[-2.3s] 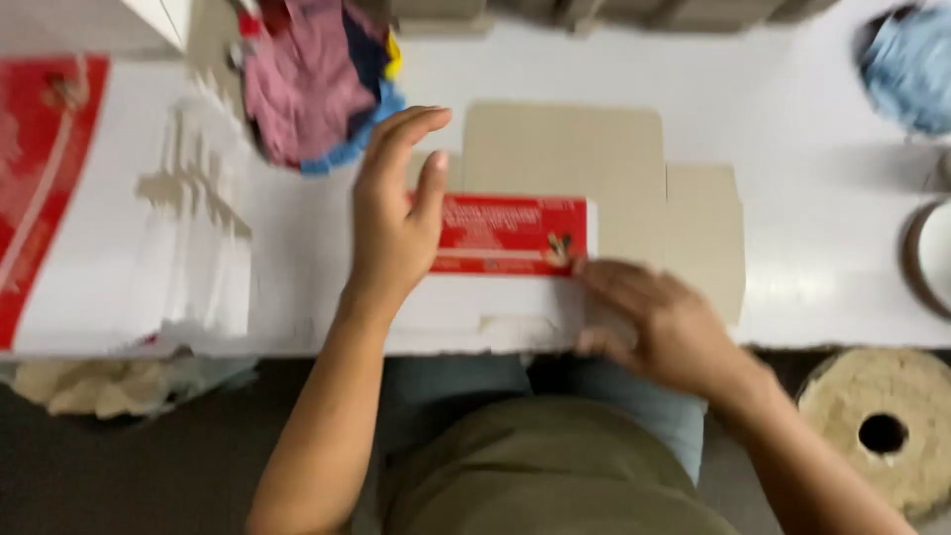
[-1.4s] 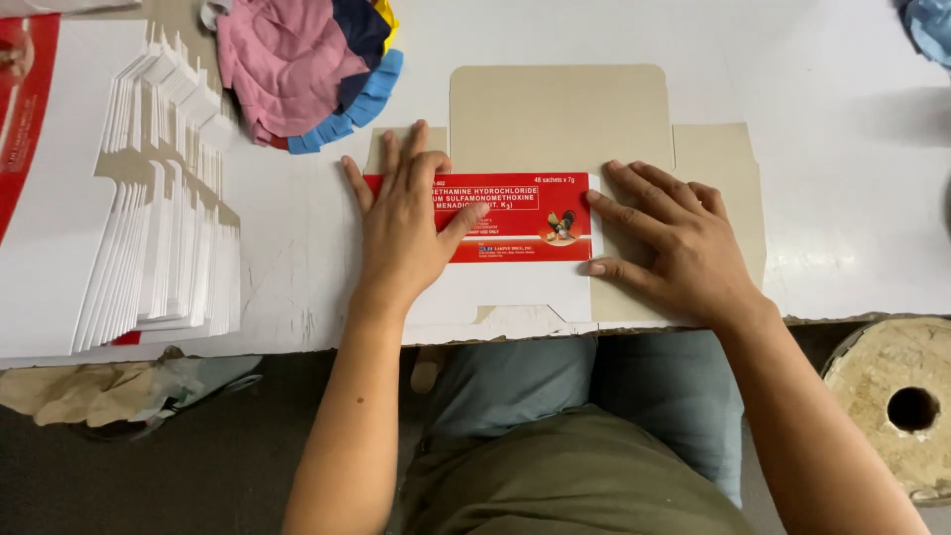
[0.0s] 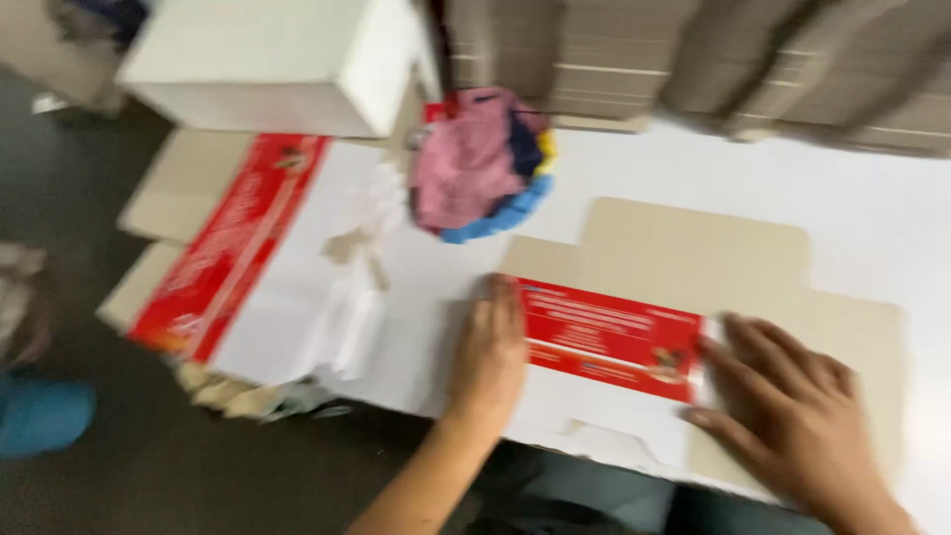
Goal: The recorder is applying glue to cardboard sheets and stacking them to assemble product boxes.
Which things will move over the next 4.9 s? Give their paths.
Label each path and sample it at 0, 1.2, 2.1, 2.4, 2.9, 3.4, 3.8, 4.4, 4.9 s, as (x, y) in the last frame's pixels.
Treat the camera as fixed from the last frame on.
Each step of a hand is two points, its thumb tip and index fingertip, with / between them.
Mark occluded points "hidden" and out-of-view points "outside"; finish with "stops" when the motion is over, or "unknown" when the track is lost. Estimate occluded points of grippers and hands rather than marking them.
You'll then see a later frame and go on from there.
red and white flat carton: (684, 342) (662, 313) (658, 309) (656, 302) (662, 305) (656, 328) (684, 329) (677, 325) (674, 326)
left hand: (505, 323)/(501, 277) (720, 299)/(703, 290) (715, 301)/(702, 291) (712, 300)/(699, 291) (712, 299)/(700, 291) (713, 309)/(702, 299) (708, 314)/(697, 290) (691, 311)/(681, 284) (692, 304)/(675, 295)
right hand: (690, 412)/(709, 332) outside outside outside outside outside outside outside outside

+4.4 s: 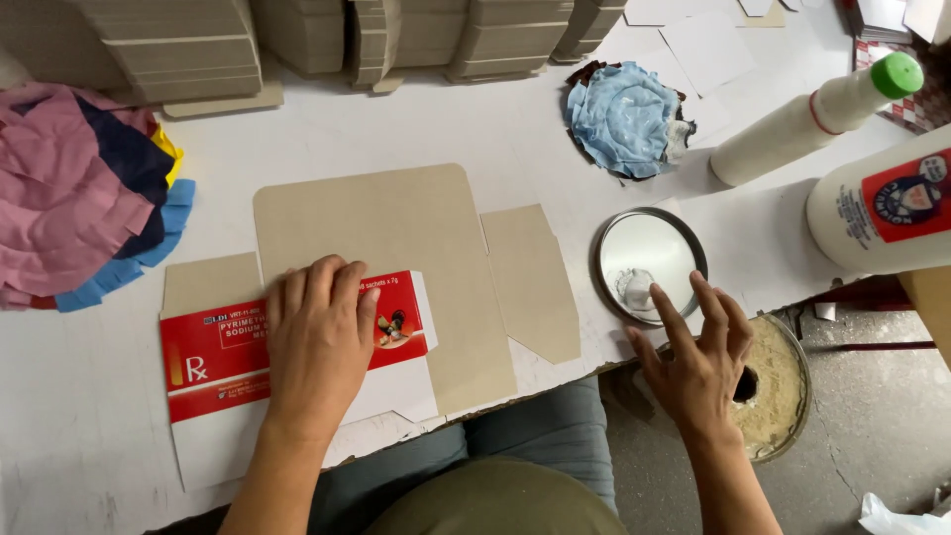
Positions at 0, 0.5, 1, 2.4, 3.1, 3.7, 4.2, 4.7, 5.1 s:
red and white flat carton: (371, 309) (375, 309) (383, 308) (381, 306) (381, 309) (394, 315) (343, 327) (337, 316) (336, 317)
left hand: (377, 291)/(360, 268) (380, 282)/(366, 279) (383, 289)/(366, 283) (382, 285)/(364, 282) (381, 289)/(363, 286) (379, 297)/(367, 270) (247, 331)/(242, 307) (274, 339)/(219, 313) (290, 356)/(215, 315)
right hand: (629, 336)/(650, 295) (615, 336)/(642, 323) (444, 314)/(417, 285) (480, 378)/(433, 351) (478, 382)/(446, 359) (576, 347)/(601, 298) (454, 322)/(443, 264) (393, 361)/(410, 252) (392, 383)/(414, 251)

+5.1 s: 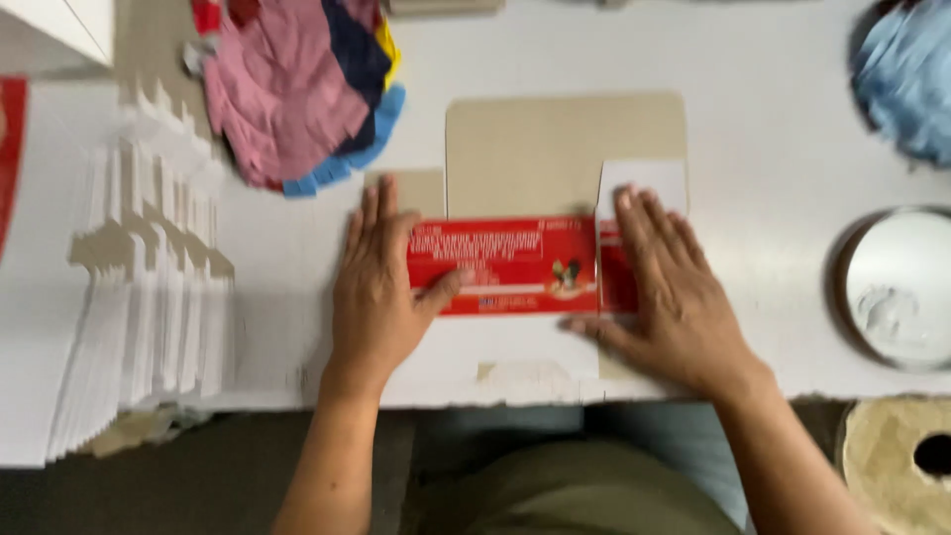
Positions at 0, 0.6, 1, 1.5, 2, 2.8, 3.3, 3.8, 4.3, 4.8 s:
red and white flat carton: (528, 253) (525, 263) (524, 254) (525, 251) (531, 253) (516, 236) (530, 231) (515, 236) hidden hidden
red and white flat carton: hidden hidden hidden hidden hidden hidden hidden hidden (538, 207) (549, 250)
left hand: (473, 280)/(416, 223) (473, 284)/(419, 228) (474, 285)/(418, 231) (476, 285)/(419, 228) (501, 283)/(441, 190) (599, 293)/(590, 201) (603, 289)/(593, 197) (594, 284)/(581, 193) (543, 285)/(521, 212) (307, 230)/(302, 176)
right hand: (568, 335)/(631, 201) (627, 273)/(654, 197) (576, 329)/(642, 198) (572, 333)/(638, 190) (609, 285)/(630, 198) (619, 256)/(638, 135) unknown

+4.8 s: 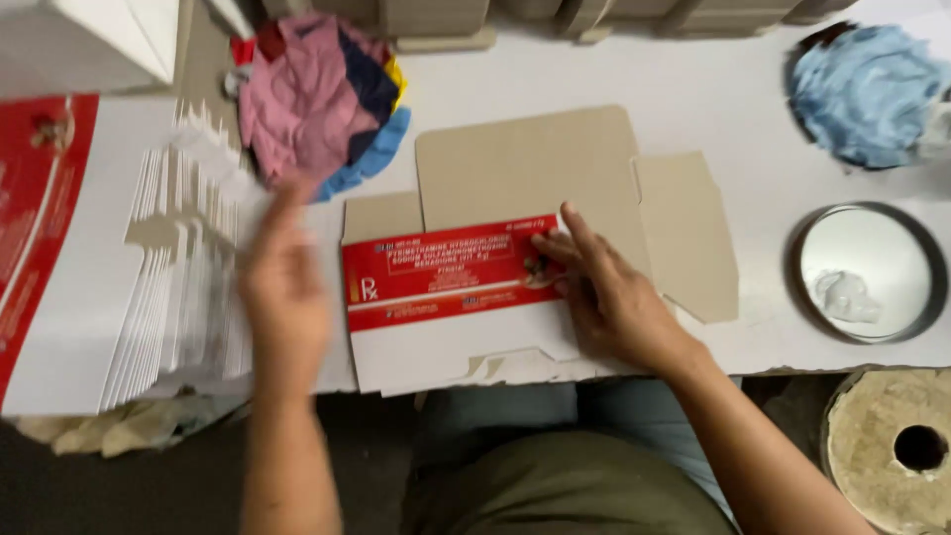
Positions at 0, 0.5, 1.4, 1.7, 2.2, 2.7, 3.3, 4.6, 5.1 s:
left hand: (315, 236)/(311, 188) (454, 266)/(434, 230) (528, 239)/(504, 205) (533, 250)/(510, 220) (532, 248)/(515, 229) (534, 247)/(519, 227) (545, 248)/(529, 223) stops
right hand: (567, 289)/(573, 205) (564, 334)/(595, 204) (557, 335)/(593, 208) (578, 282)/(578, 213) (566, 274)/(558, 227) (578, 344)/(573, 291) (823, 339)/(900, 299) (594, 261)/(582, 230) (593, 259)/(573, 234)

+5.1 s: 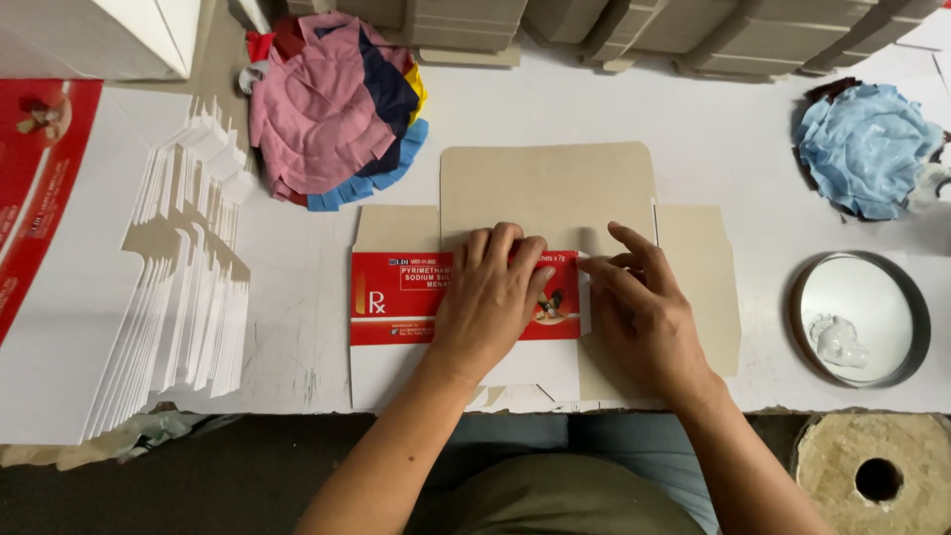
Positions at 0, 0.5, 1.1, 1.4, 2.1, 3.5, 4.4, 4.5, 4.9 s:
red and white flat carton: (544, 276) (548, 279) (546, 278) (549, 279) (550, 280) (547, 284) (550, 284) (551, 283) (512, 283)
right hand: (603, 288)/(586, 261) (608, 358)/(593, 333) (689, 348)/(691, 317) (756, 340)/(784, 298) (698, 340)/(741, 299) (755, 304)/(807, 258) (695, 383)/(776, 320) (709, 381)/(785, 328) (623, 313)/(656, 233)

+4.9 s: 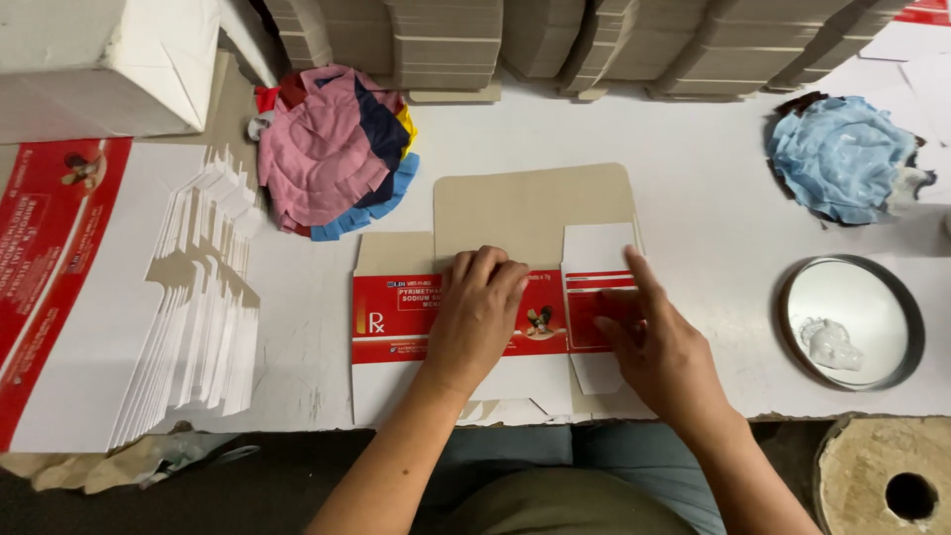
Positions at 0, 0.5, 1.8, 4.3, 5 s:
pink multicolored cloth pad: (337, 150) (337, 150) (405, 182) (331, 216) (331, 216)
left hand: (528, 283)/(525, 269) (539, 298)/(524, 274) (410, 186)/(400, 154) (574, 329)/(557, 256) (374, 256)/(368, 205)
right hand: (609, 324)/(633, 247) (569, 317)/(588, 247) (582, 310)/(601, 243) unknown

